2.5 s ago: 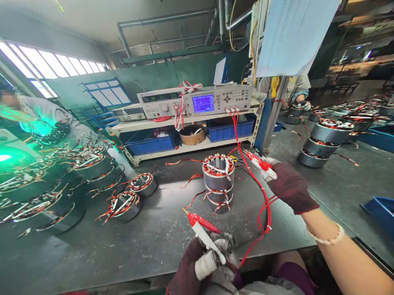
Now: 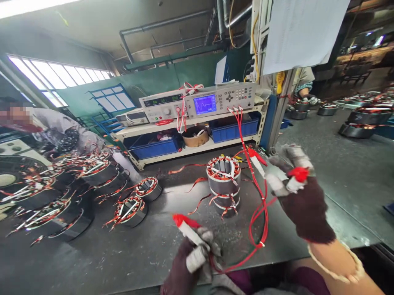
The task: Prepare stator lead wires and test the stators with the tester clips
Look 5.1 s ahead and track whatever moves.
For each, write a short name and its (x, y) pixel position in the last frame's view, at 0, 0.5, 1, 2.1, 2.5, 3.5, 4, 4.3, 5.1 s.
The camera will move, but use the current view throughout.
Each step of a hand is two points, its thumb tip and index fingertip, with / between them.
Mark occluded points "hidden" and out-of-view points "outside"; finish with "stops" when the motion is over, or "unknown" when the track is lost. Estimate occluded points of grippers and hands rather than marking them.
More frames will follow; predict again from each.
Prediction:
red and white test clip: (189, 230) (211, 236) (202, 216) (193, 203) (192, 203) (220, 239) (217, 235) (209, 226) (199, 220)
red and white test clip: (297, 179) (271, 185) (262, 195) (221, 205) (227, 206) (260, 195) (258, 192) (257, 208) (232, 218)
red and white test clip: (257, 163) (257, 163) (257, 163) (257, 163) (257, 163) (268, 194) (265, 191) (253, 190) (253, 190)
left hand: (207, 245)/(210, 232) (230, 262)/(232, 245) (214, 233)/(218, 221) (196, 214)/(196, 207) (195, 215)/(196, 207) (237, 262)/(239, 251) (232, 254)/(234, 245) (222, 241)/(224, 234) (207, 227)/(211, 227)
right hand: (265, 175)/(282, 148) (267, 185)/(267, 173) (259, 204)/(252, 187) (229, 215)/(213, 207) (236, 214)/(218, 201) (258, 200)/(259, 207) (257, 196)/(258, 204) (256, 215)/(253, 202) (242, 230)/(239, 238)

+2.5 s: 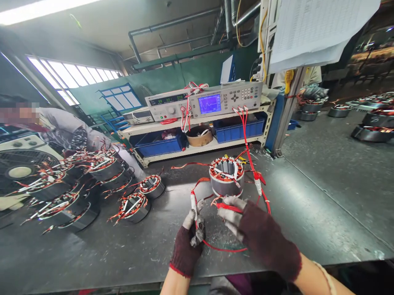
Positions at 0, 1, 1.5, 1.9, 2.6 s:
red and white test clip: (194, 203) (221, 241) (218, 237) (211, 227) (201, 221)
red and white test clip: (229, 208) (264, 199) (262, 196) (260, 212) (234, 221)
red and white test clip: (258, 184) (272, 198) (270, 195) (256, 193) (256, 193)
left hand: (196, 216)/(197, 208) (238, 267)/(240, 255) (233, 259)/(235, 249) (223, 244)/(225, 236) (208, 228)/(212, 229)
right hand: (239, 217)/(220, 203) (262, 204)/(263, 211) (261, 199)/(262, 208) (259, 219)/(256, 205) (243, 234)/(241, 242)

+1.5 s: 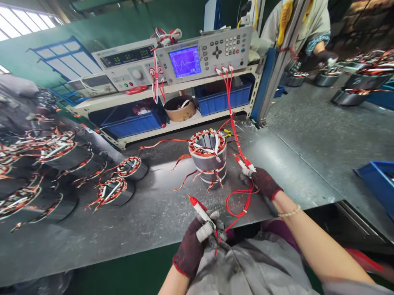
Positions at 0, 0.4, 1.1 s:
red and white test clip: (200, 210) (193, 202) (184, 197)
red and white test clip: (243, 166) (241, 181) (217, 192)
red and white test clip: (250, 166) (237, 166) (237, 166)
left hand: (214, 226)/(217, 216) (205, 215)/(208, 206) (191, 203)/(196, 202)
right hand: (242, 170)/(242, 177) (239, 188)/(237, 176) (225, 202)/(222, 208)

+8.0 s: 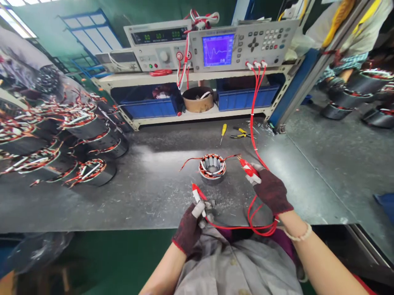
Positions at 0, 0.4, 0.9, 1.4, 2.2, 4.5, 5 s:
red and white test clip: (198, 197) (190, 182) (189, 181) (189, 178) (181, 182) (278, 157) (229, 21)
red and white test clip: (251, 173) (241, 172) (208, 180) (206, 175) (228, 185) (285, 153) (244, 12)
red and white test clip: (247, 166) (237, 167) (237, 167) (237, 167) (237, 167) (298, 153) (276, 71)
left hand: (206, 201)/(207, 206) (198, 183)/(198, 187) (197, 187)/(198, 187) (197, 184)/(196, 186) (190, 187)/(193, 189) (171, 227)/(182, 208) (166, 218)/(180, 208)
right hand: (249, 173)/(251, 163) (241, 183)/(234, 169) (213, 187)/(200, 180) (211, 184)/(199, 177) (229, 183)/(224, 168) (282, 158)/(274, 165) (244, 47)/(237, 49)

